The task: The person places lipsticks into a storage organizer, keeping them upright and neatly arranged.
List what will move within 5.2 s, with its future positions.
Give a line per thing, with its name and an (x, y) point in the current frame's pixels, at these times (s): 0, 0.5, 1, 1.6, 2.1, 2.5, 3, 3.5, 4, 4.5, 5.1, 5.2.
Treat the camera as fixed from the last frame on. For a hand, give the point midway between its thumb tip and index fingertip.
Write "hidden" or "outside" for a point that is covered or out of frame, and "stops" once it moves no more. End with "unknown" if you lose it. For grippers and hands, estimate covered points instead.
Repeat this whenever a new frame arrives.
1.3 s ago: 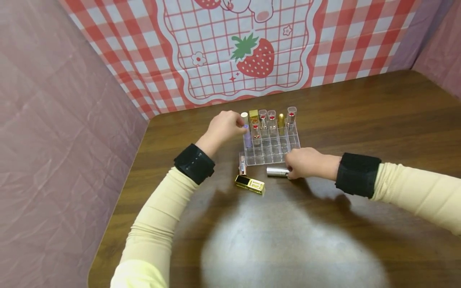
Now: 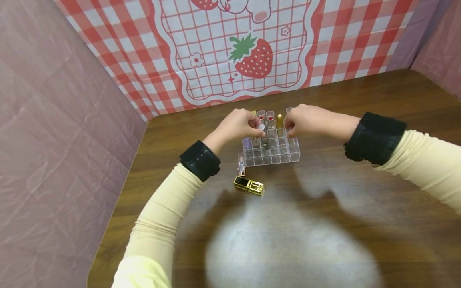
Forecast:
silver cylindrical lipstick: (264, 136) (264, 127) (265, 127) (264, 128) (261, 124) stops
square gold and black lipstick: (249, 186) (249, 186) (249, 186) (249, 186) (249, 186) (246, 183) (250, 165) (265, 146) (275, 126) (273, 126) stops
left hand: (266, 133) (265, 124) (270, 118) (264, 120) (258, 122) (231, 137) (246, 156) (262, 143) (274, 123) (275, 122) (241, 121) (238, 127)
right hand: (291, 135) (294, 137) (295, 139) (296, 139) (272, 173) (261, 185) (266, 170) (284, 161) (303, 159) (304, 159) (296, 162) (293, 163)

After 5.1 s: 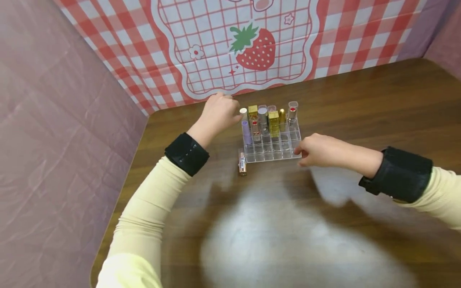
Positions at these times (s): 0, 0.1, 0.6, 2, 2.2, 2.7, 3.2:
rose-gold lipstick with clear cap: (242, 163) (242, 163) (241, 163) (245, 154) (262, 142) (290, 126) hidden
left hand: (241, 116) (238, 123) (243, 149) (241, 143) (260, 130) (289, 111) unknown
right hand: (299, 159) (296, 161) (286, 165) (292, 166) (300, 166) (321, 167) unknown

